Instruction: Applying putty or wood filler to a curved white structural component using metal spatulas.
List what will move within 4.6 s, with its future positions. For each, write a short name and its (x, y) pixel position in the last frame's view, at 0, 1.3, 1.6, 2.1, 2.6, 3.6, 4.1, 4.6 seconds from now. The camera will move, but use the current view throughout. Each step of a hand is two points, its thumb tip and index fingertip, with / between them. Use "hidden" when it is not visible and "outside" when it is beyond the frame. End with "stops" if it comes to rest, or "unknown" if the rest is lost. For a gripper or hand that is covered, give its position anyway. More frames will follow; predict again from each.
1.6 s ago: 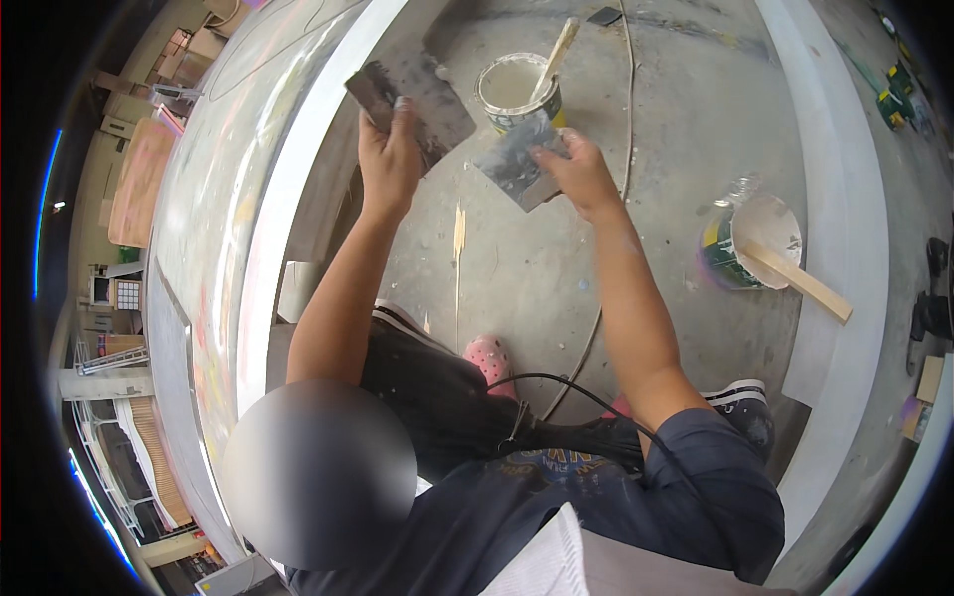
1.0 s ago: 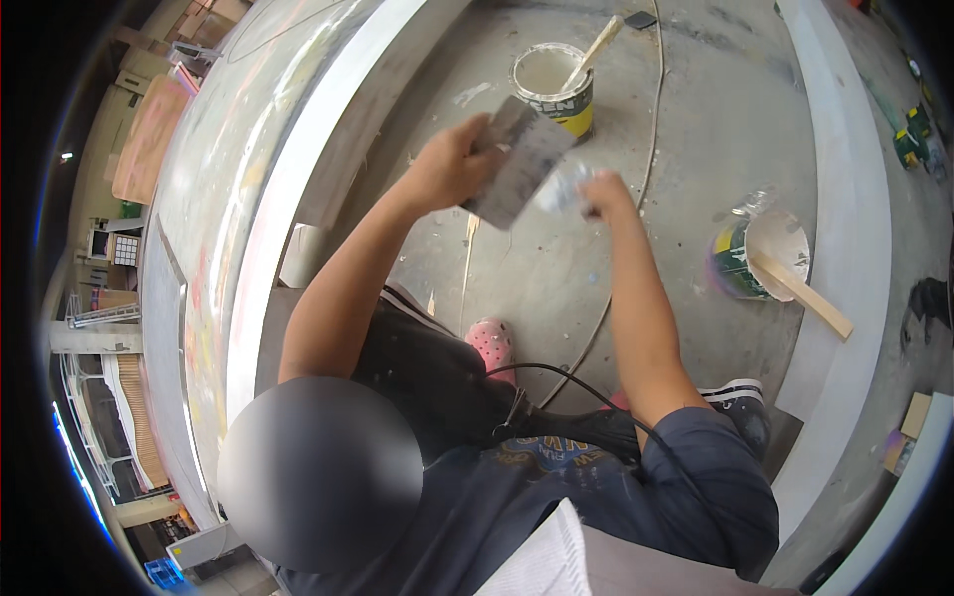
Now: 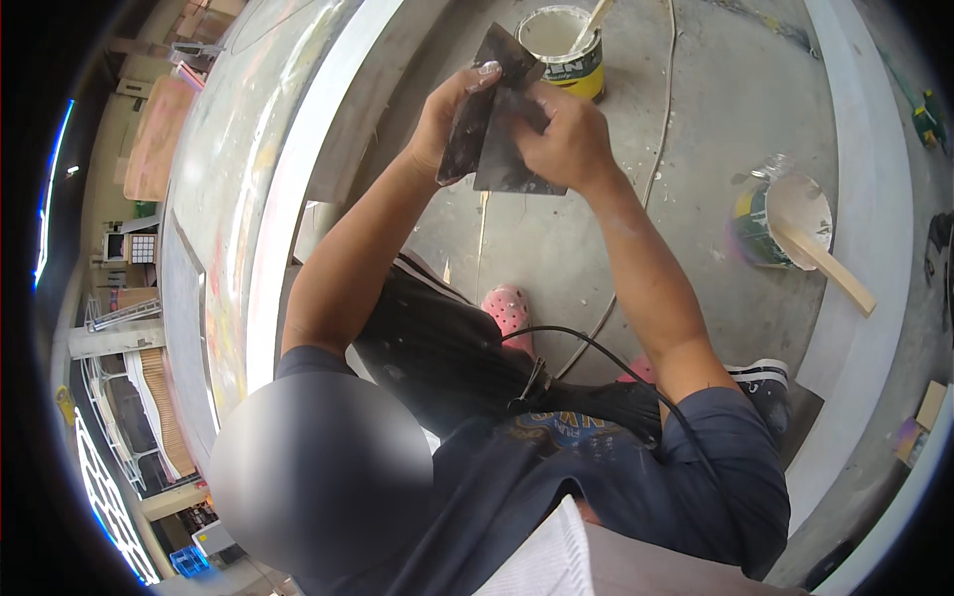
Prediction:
wide metal putty scraper: (477, 104) (534, 107) (502, 166) (475, 52) (501, 65) (517, 91) (510, 88) (502, 108)
smaller metal putty scraper: (514, 156) (555, 172) (596, 181) (523, 165) (529, 168) (495, 212) (520, 192) (556, 159)
left hand: (485, 68)/(520, 81) (535, 128)/(538, 59) (507, 113)/(525, 79) (463, 92)/(487, 14) (453, 39)/(536, 62) (493, 78)/(549, 87) (462, 44)/(528, 61) (465, 58)/(528, 55)
right hand: (508, 119)/(523, 104) (564, 77)/(534, 79) (568, 111)/(570, 107) (508, 96)/(486, 111) (524, 115)/(538, 94) (491, 169)/(498, 159) (508, 138)/(522, 129) (555, 106)/(563, 95)

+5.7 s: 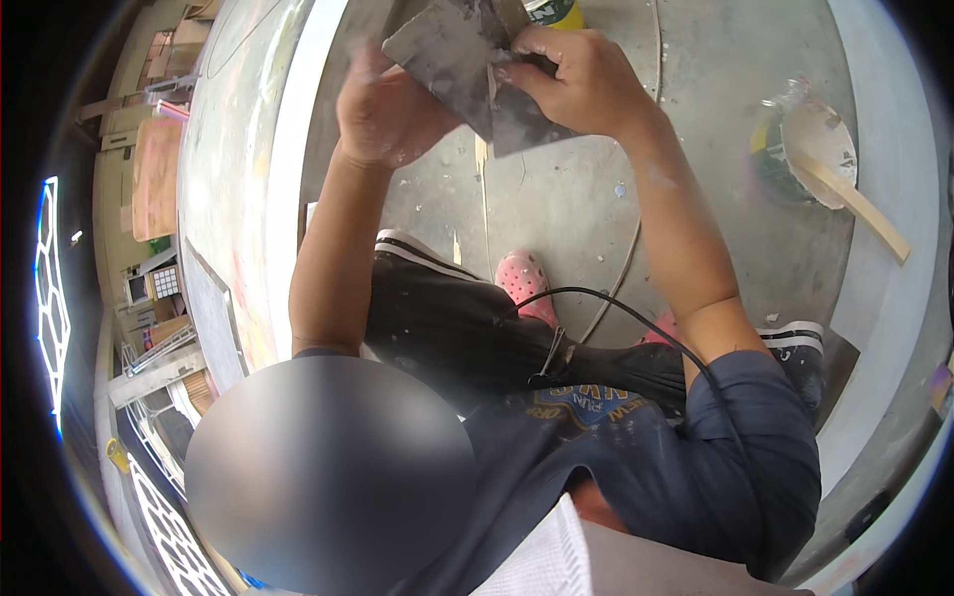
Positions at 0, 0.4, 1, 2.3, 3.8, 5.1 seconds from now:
wide metal putty scraper: (447, 60) (470, 85) (439, 107) (429, 89) (446, 75) (440, 93)
smaller metal putty scraper: (522, 116) (536, 111) (484, 139) (462, 176) (484, 165) (495, 130)
left hand: (328, 35)/outside (466, 44)/(500, 34) (421, 41)/(467, 50) (395, 31)/(449, 31) (439, 38)/(485, 1) (439, 57)/(463, 48)
right hand: (514, 72)/(527, 61) (530, 69)/(539, 67) (472, 108)/(483, 104) (449, 129)/(445, 117) (460, 124)/(471, 117) (474, 64)/(481, 61)

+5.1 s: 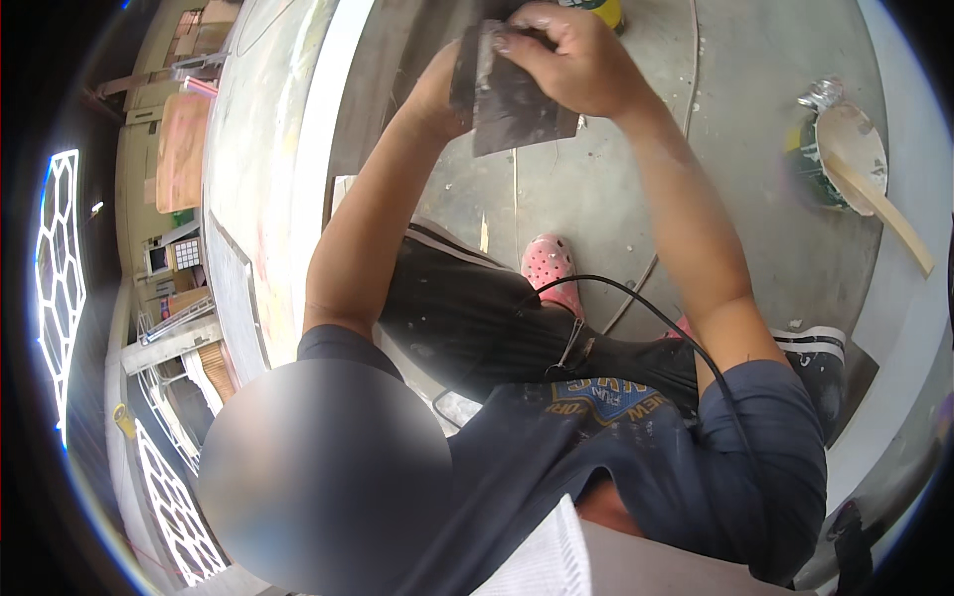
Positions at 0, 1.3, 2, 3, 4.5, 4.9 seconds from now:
wide metal putty scraper: (468, 72) (484, 10) outside (459, 36) (481, 34) (524, 71)
smaller metal putty scraper: (522, 107) (491, 133) (527, 95) outside (539, 107) (565, 172)
left hand: (467, 35)/(492, 28) (441, 1)/outside (493, 6)/outside (454, 18)/(455, 11) (495, 50)/(486, 47) (517, 80)/(505, 72)
right hand: (501, 39)/(509, 38) (491, 44)/(483, 54) (521, 11)/(527, 27) (523, 10)/outside (532, 76)/(528, 56) (570, 149)/(572, 144)

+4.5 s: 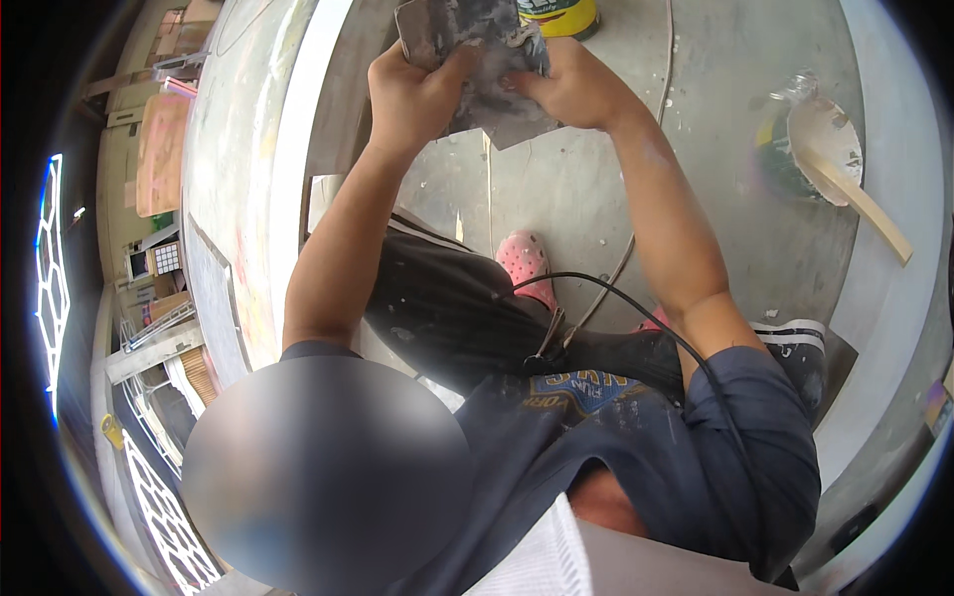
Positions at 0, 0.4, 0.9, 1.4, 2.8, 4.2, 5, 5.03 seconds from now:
wide metal putty scraper: (459, 33) (501, 70) (469, 43) (479, 37) (511, 89) (731, 194) (730, 224) (728, 226)
smaller metal putty scraper: (514, 104) (540, 169) (532, 51) (570, 4) (578, 19) hidden (624, 568) (630, 563)
left hand: (473, 49)/(464, 46) (494, 79)/(483, 71) (455, 30)/(476, 27) (467, 19)/(463, 16) (479, 47)/(490, 38) (744, 225)/(743, 229) (761, 248)/(737, 242) (760, 250)/(735, 242)
right hand: (508, 74)/(505, 55) (546, 147)/(548, 142) (530, 46)/(561, 33) (551, 24)/(547, 16) (588, 29)/(594, 15) (511, 457)/(509, 454) (619, 567)/(620, 567) (625, 562)/(626, 561)

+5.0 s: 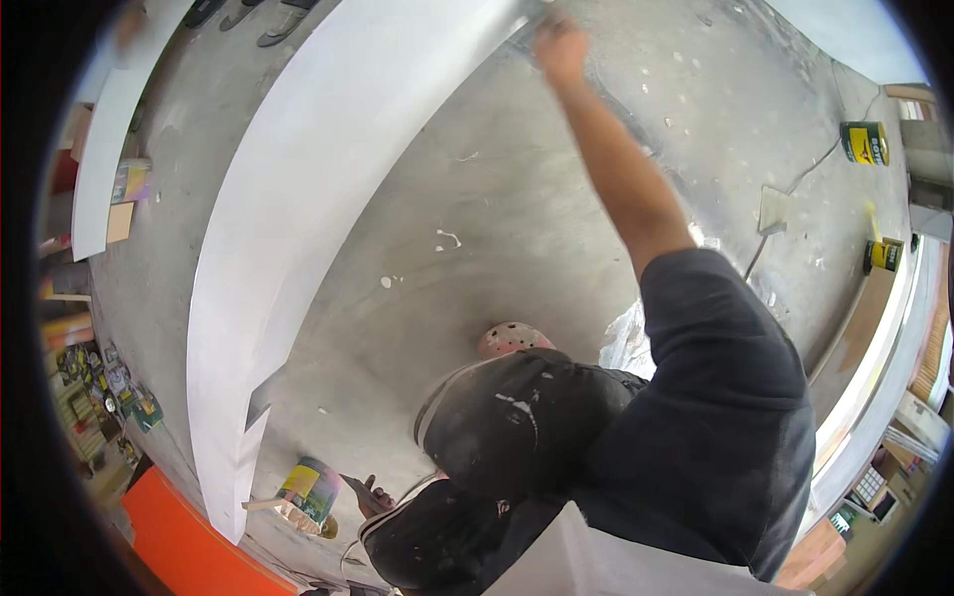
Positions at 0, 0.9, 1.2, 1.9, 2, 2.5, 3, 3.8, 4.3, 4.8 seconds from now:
wide metal putty scraper: (361, 495) (374, 506) (391, 513) (413, 516) (411, 516) (410, 515) (431, 512) (350, 493) (372, 500) (381, 495)
smaller metal putty scraper: (534, 21) (522, 28) (535, 41) (495, 31) outside (427, 92) (325, 219) (340, 474) (334, 212) (376, 413)
left hand: (339, 473)/(357, 464) (320, 427)/(338, 430) (377, 498)/(398, 500) (396, 504)/(421, 504) (394, 503)/(418, 504) (390, 497)/(411, 495) (403, 500)/(423, 495) (341, 501)/(341, 491) (367, 510)/(362, 496) (380, 508)/(371, 495)
right hand: (544, 26)/(542, 25) (520, 66)/(517, 43) (526, 64)/(539, 39) (510, 40)/(517, 12) outside (424, 79)/(448, 41) (318, 213)/(328, 167) (349, 457)/(340, 469) (335, 237)/(330, 212) (359, 401)/(350, 395)

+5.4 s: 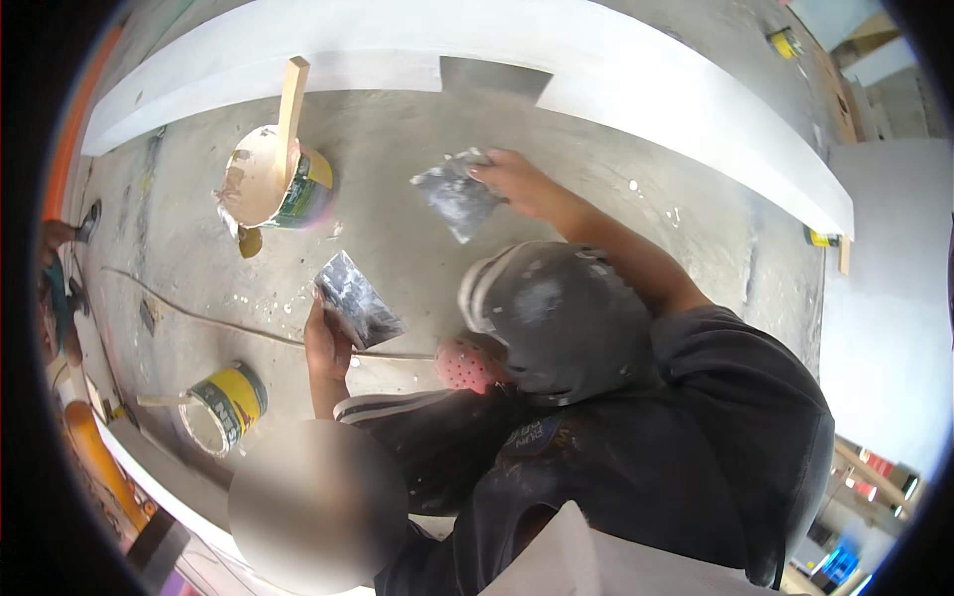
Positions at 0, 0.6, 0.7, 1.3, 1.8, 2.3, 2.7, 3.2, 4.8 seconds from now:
wide metal putty scraper: (356, 301) (295, 365) (250, 349) (212, 317) (235, 206) (343, 250) (368, 295) (339, 185) (384, 212)
smaller metal putty scraper: (458, 194) (348, 327) (353, 297) (404, 132) (365, 184) (430, 234) (571, 315) (624, 295) (552, 245)
green and yellow can of beige putty: (277, 182) (277, 182) (277, 182) (277, 182) (294, 168) (390, 168) (468, 189) (490, 194) (490, 194)
broad wooden stirring stick: (289, 119) (289, 119) (289, 119) (289, 119) (314, 143) (416, 151) (563, 213) (599, 160) (543, 171)
left hand: (317, 292)/(336, 278) (279, 390)/(284, 382) (248, 380)/(253, 376) (187, 280)/(212, 270) (236, 163)/(271, 170) (355, 197)/(387, 213) (403, 272)/(409, 281) (344, 159)/(344, 158) (375, 181)/(390, 184)
right hand: (471, 174)/(469, 176) (376, 307)/(365, 317) (406, 301)/(395, 308) (326, 126)/(336, 121) (332, 153)/(315, 141) (388, 172)/(405, 154) (552, 209)/(561, 182) (602, 265)/(614, 248) (492, 167)/(491, 145)

